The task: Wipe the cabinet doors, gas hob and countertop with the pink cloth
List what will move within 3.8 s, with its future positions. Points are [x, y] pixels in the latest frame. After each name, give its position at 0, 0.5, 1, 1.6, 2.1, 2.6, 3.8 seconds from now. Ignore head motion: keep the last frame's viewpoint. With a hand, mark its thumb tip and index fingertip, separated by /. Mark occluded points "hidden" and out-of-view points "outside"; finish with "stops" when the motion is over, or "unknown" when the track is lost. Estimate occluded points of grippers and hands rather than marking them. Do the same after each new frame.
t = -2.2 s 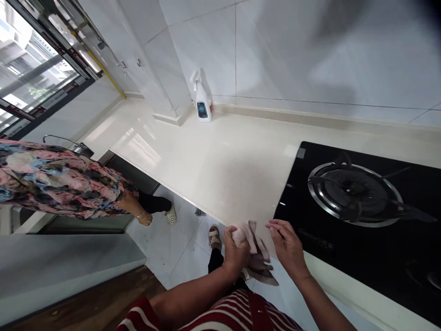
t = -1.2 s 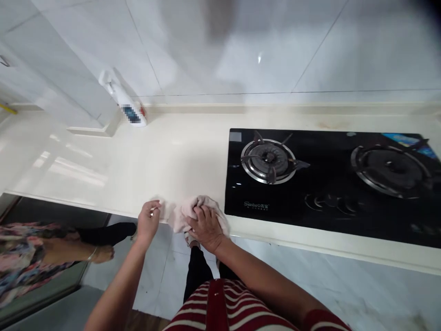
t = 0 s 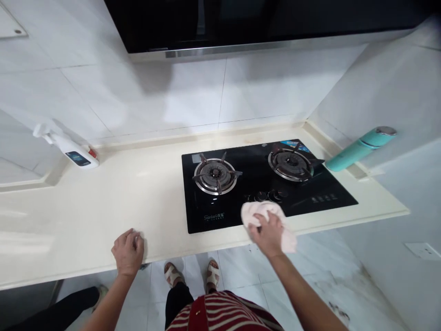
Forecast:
pink cloth: [267, 223] [222, 216] [205, 214] [168, 237] [247, 220] [194, 221] [318, 199]
right hand: [251, 223]/[254, 215] [212, 222]/[215, 220] [191, 222]/[192, 217] [158, 253]/[156, 247] [238, 231]/[236, 221] [178, 241]/[173, 226] [315, 190]/[323, 190]

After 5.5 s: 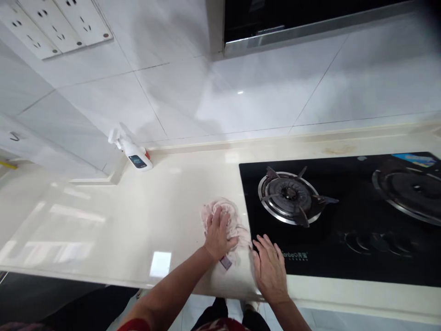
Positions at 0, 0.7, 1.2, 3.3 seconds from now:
pink cloth: [224, 226] [207, 171] [152, 194] [157, 244]
left hand: [236, 236]/[230, 215] [211, 170]/[209, 161] [158, 191]/[150, 185] [163, 247]/[155, 232]

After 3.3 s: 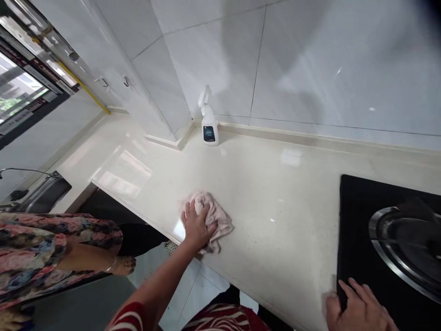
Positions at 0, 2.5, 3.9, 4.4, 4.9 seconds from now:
pink cloth: [208, 219] outside outside outside outside
left hand: [214, 225]/[208, 207] outside [297, 273]/[290, 261] [292, 271]/[289, 261] [290, 271]/[288, 263]
right hand: [332, 293]/[337, 283] outside outside outside outside

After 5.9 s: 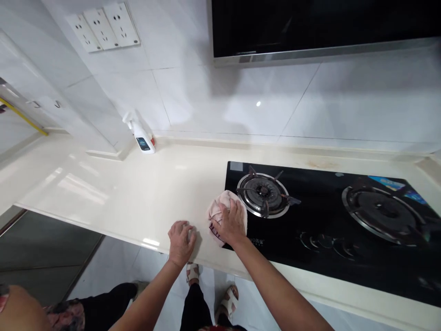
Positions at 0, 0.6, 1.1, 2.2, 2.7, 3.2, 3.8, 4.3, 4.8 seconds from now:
pink cloth: [226, 216] [216, 194] [202, 192] [220, 159] [237, 167] [210, 185] [184, 172] [205, 225] [187, 232]
left hand: [192, 232]/[193, 229] [192, 233]/[193, 230] [184, 230]/[185, 220] [223, 160]/[224, 153] [239, 173]/[243, 165] [213, 190]/[217, 181] [187, 175]/[184, 167] [207, 246]/[211, 223] [177, 209]/[179, 205]
right hand: [215, 218]/[220, 203] [208, 198]/[208, 187] [198, 199]/[203, 185] [218, 214]/[223, 201] [218, 214]/[224, 203] [220, 215]/[225, 206] [219, 214]/[225, 206] [226, 215]/[227, 209] [178, 244]/[182, 227]

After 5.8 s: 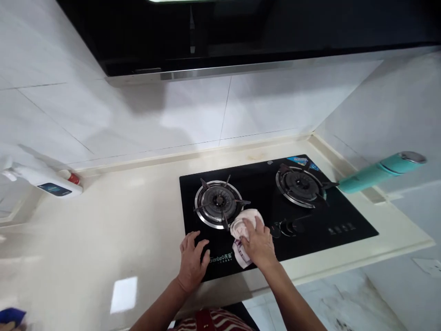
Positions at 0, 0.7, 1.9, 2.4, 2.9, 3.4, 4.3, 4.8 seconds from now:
pink cloth: [246, 234] [242, 188] [232, 174] [250, 176] [257, 181] [265, 205] [272, 210] [291, 211]
right hand: [244, 237]/[244, 221] [244, 188]/[236, 179] [226, 175]/[222, 167] [249, 178]/[251, 170] [254, 176]/[263, 169] [262, 205]/[269, 192] [271, 209]/[272, 196] [299, 208]/[310, 210]

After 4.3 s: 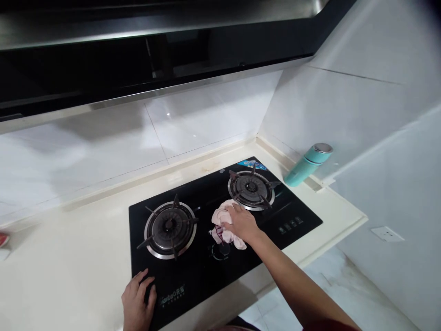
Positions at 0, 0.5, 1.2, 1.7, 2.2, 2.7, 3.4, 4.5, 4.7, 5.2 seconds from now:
pink cloth: [226, 224] [244, 221] [207, 203] [220, 219] [218, 203] [194, 195] [180, 197] [166, 201] [182, 197] [210, 206]
left hand: [152, 285]/[153, 280] [153, 285]/[154, 280] [152, 287]/[153, 282] [152, 287]/[154, 282] [151, 289]/[154, 283] [151, 292]/[156, 284] [152, 296]/[157, 286] [153, 297]/[157, 286] [152, 295]/[157, 286] [153, 290]/[156, 283]
right hand: [224, 224]/[226, 209] [250, 216]/[261, 216] [210, 207]/[209, 192] [227, 210]/[225, 200] [206, 194]/[214, 188] [181, 197]/[176, 185] [168, 204]/[160, 194] [156, 209]/[150, 194] [169, 199]/[170, 184] [199, 202]/[201, 191]

